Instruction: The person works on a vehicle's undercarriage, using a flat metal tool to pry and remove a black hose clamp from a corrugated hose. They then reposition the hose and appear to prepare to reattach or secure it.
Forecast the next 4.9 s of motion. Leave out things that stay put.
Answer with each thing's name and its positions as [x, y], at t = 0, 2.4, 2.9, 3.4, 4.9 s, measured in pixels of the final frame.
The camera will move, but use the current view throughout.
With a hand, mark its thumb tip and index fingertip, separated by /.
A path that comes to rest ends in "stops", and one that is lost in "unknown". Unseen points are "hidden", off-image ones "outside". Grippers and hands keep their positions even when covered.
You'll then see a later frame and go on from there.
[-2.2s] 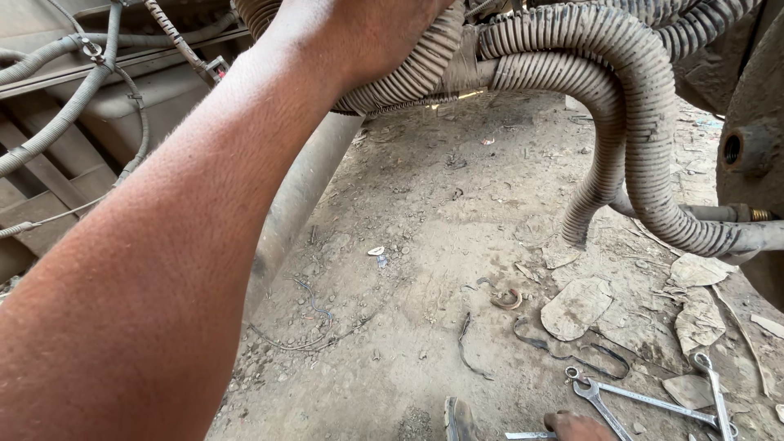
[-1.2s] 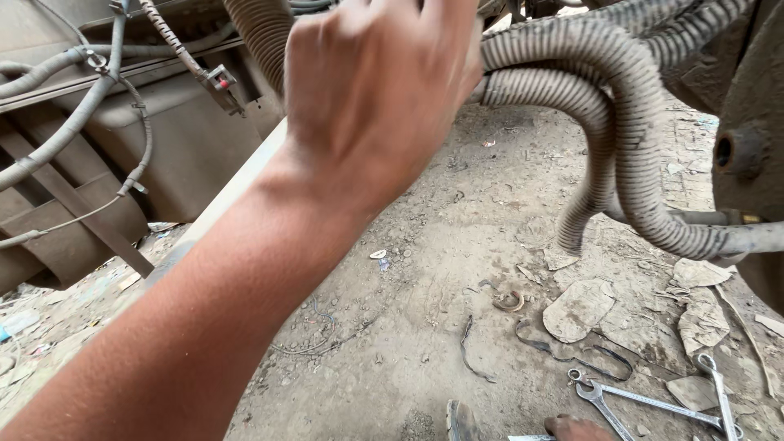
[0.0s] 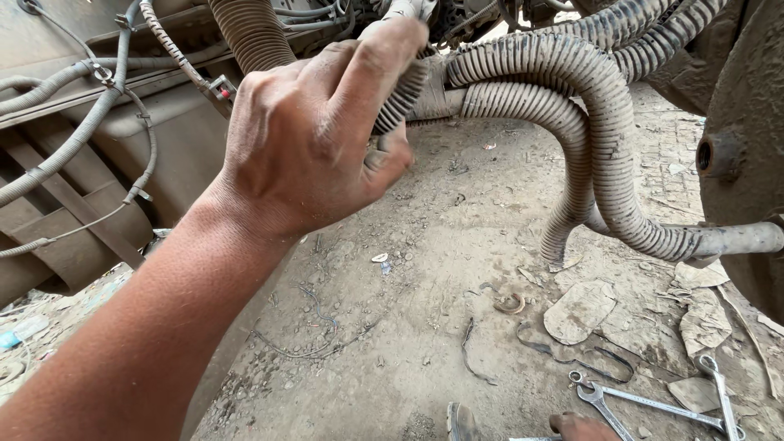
large corrugated hose: [398, 98] hidden hidden [392, 85] [342, 50]
right hand: [535, 435]/[540, 417] [438, 135]/[427, 126] [408, 265]/[405, 249] [439, 219]/[433, 199] [357, 78]/[356, 10]

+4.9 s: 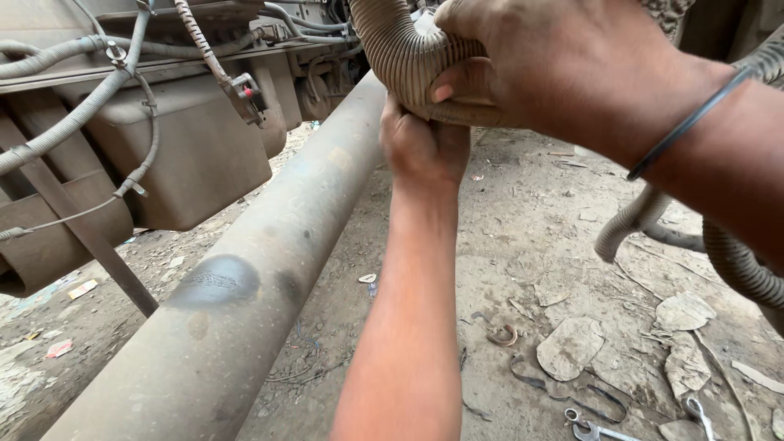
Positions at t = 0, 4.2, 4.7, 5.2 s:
large corrugated hose: [414, 67] hidden [487, 28] hidden
right hand: [441, 96]/[451, 31] [467, 70]/[512, 47] [498, 120]/[563, 96] [505, 100]/[550, 81]

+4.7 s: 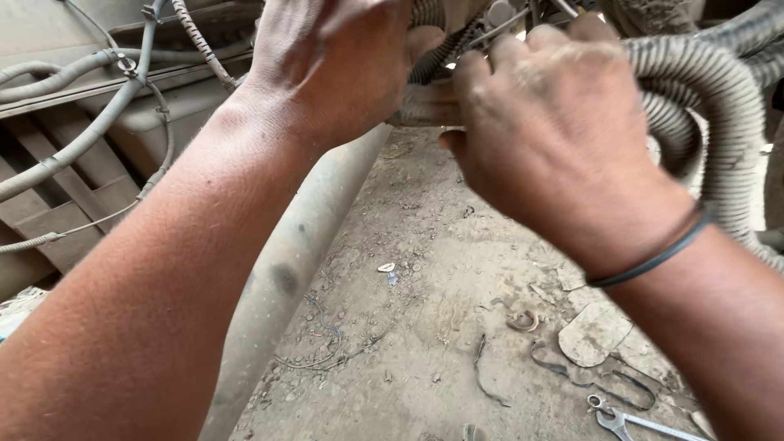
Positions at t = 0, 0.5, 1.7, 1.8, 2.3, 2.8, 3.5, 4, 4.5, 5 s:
flat metal blade: hidden hidden hidden hidden hidden hidden hidden outside outside [568, 421]
large corrugated hose: [426, 37] hidden [385, 36] stops
short corrugated hose sleeve: [680, 141] [680, 141] [680, 141] [680, 141] [680, 141] [667, 153] [629, 172] [646, 167] [649, 185] [661, 174]
bent pipe with brass fitting: hidden hidden [668, 231] [668, 231] [668, 231] [663, 232] [640, 293] [653, 282] [670, 267] [682, 276]
right hand: [450, 122]/[509, 94] [444, 106]/[483, 86] [602, 425]/[597, 404] [614, 430]/[608, 409] [621, 437]/[613, 416] [613, 436]/[604, 416] outside/[621, 416] [666, 398]/[673, 405] outside/[569, 437] outside

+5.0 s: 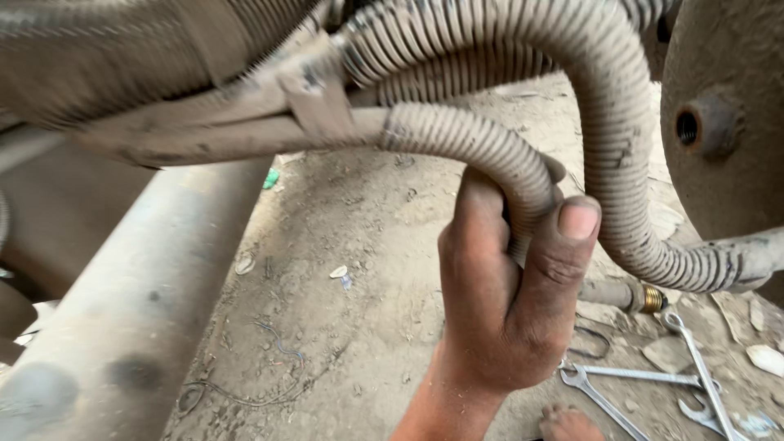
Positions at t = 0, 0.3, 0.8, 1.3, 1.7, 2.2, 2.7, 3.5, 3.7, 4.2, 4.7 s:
flat metal blade: [528, 418] [526, 405] [515, 387] [489, 388] outside hidden [343, 83] [288, 75] [304, 71] [363, 56] hidden
short corrugated hose sleeve: [529, 190] [527, 187] [553, 147] [553, 147] [553, 147] [553, 147] [501, 132] [453, 89] [482, 133] [506, 103] [554, 147]
bent pipe with brass fitting: [590, 292] [589, 296] [578, 250] [578, 250] [578, 250] [578, 250] [590, 248] [604, 267] [613, 260] [585, 285] [544, 288]
dusty black tape band: [317, 96] [317, 96] [317, 96] [317, 96] [317, 96] [317, 96] [317, 96] [317, 96] [317, 96] [317, 96] [348, 84]
left hand: [573, 207]/[560, 205] [568, 206]/[555, 205] [504, 208]/[493, 180] [402, 337]/[428, 317] [421, 346]/[427, 331] [426, 280]/[455, 261] [568, 152]/[519, 124] [550, 90]/[541, 143] [563, 89]/[544, 137] [541, 110]/[540, 138] [338, 141]/[297, 111]
right hand: [545, 423]/[546, 424] [543, 400]/[541, 401] [545, 370]/[529, 368] [550, 359]/[532, 348] [525, 383]/[518, 335] [573, 307]/[562, 280] [444, 84]/[487, 93] [368, 78]/[374, 70] [372, 79]/[368, 69] [444, 120]/[411, 93] [608, 397]/[589, 380]

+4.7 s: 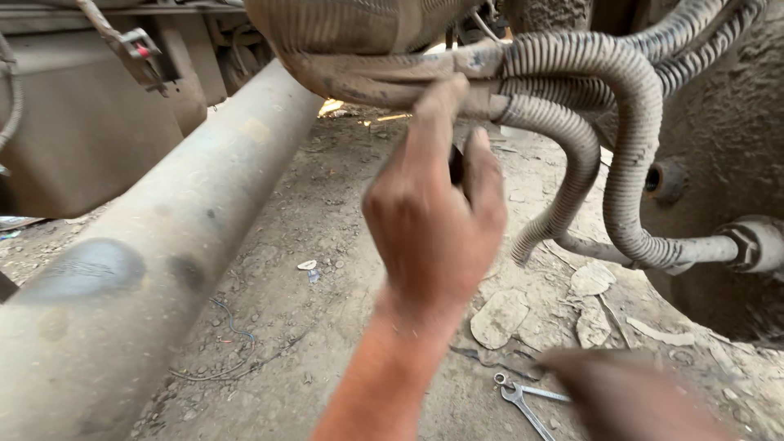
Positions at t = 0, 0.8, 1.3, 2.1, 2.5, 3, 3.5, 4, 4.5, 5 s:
dusty black tape band: [478, 88] [462, 142] [443, 54] [467, 26] [450, 26] outside outside hidden hidden hidden
left hand: [465, 121]/[447, 95] [446, 154]/[458, 153] [447, 83]/[437, 79] [446, 177]/[438, 167] [380, 367]/[379, 364] [430, 381]/[428, 379] [428, 386]/[417, 378] [406, 332]/[390, 311] [471, 64]/[481, 60] outside/[452, 4]
right hand: [555, 381]/[542, 368] [466, 369]/[467, 360] [503, 301]/[495, 284] [450, 33]/[450, 40] [442, 40]/[436, 40] [479, 8]/[473, 16] outside/[560, 7] [548, 299]/[543, 289] unknown

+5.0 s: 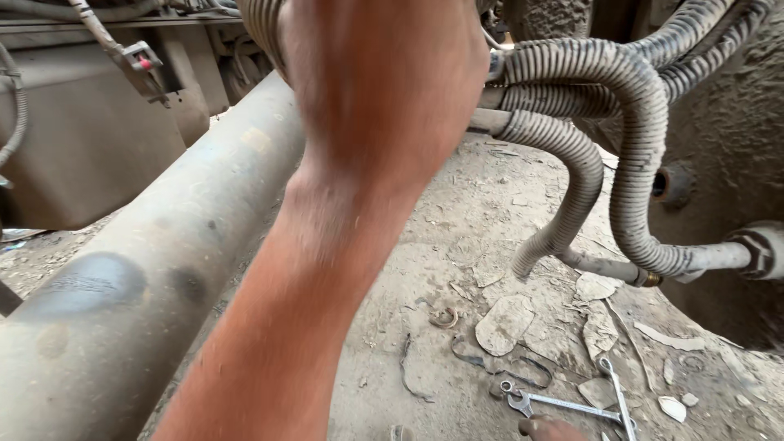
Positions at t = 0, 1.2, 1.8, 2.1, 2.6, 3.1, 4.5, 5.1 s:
short corrugated hose sleeve: [586, 172] [586, 172] [585, 179] [554, 202] [535, 198] [509, 213] hidden hidden
bent pipe with brass fitting: [568, 256] [568, 256] [463, 124] [447, 144] [514, 247] [511, 232] [545, 200] [540, 211]
left hand: outside/[449, 7] [479, 322]/[479, 327] [588, 237]/[562, 212] [560, 256]/[532, 216] [511, 233]/[504, 196] [461, 237]/[453, 211] [381, 382]/[370, 371] [445, 318]/[429, 319]
right hand: [509, 435]/[507, 415] [487, 347]/[494, 333] [568, 311]/[597, 271] [546, 296]/[546, 285] [525, 256]/[524, 242] [523, 248]/[524, 234] [551, 247]/[544, 221] [518, 337]/[519, 313]

